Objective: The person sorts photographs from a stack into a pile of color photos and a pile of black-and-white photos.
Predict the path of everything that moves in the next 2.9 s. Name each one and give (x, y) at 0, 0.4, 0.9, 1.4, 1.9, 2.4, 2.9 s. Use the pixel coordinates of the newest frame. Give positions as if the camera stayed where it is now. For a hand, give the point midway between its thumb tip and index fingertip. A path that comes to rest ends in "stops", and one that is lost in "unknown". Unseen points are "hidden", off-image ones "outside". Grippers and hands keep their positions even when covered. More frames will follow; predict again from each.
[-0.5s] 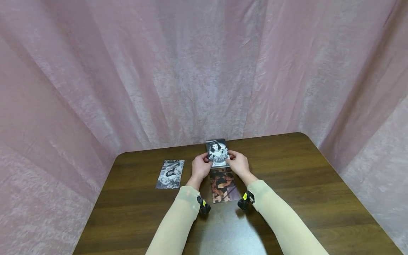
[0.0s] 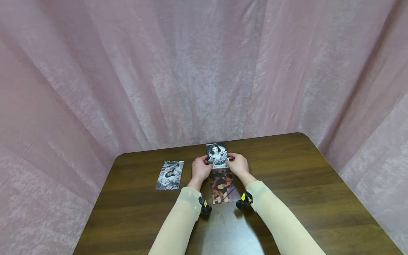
left hand: (207, 159) (208, 160) (208, 159) (208, 159) (208, 158) (205, 160) (197, 163)
right hand: (225, 157) (225, 158) (226, 158) (226, 158) (226, 157) (225, 156) (216, 160)

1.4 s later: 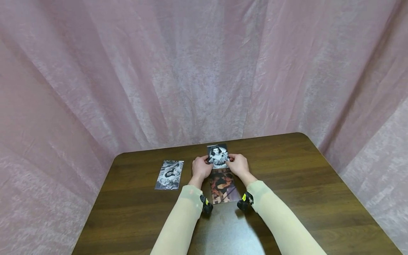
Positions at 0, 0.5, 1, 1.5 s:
left hand: (208, 159) (208, 158) (205, 160) (197, 162)
right hand: (226, 158) (226, 157) (225, 156) (216, 160)

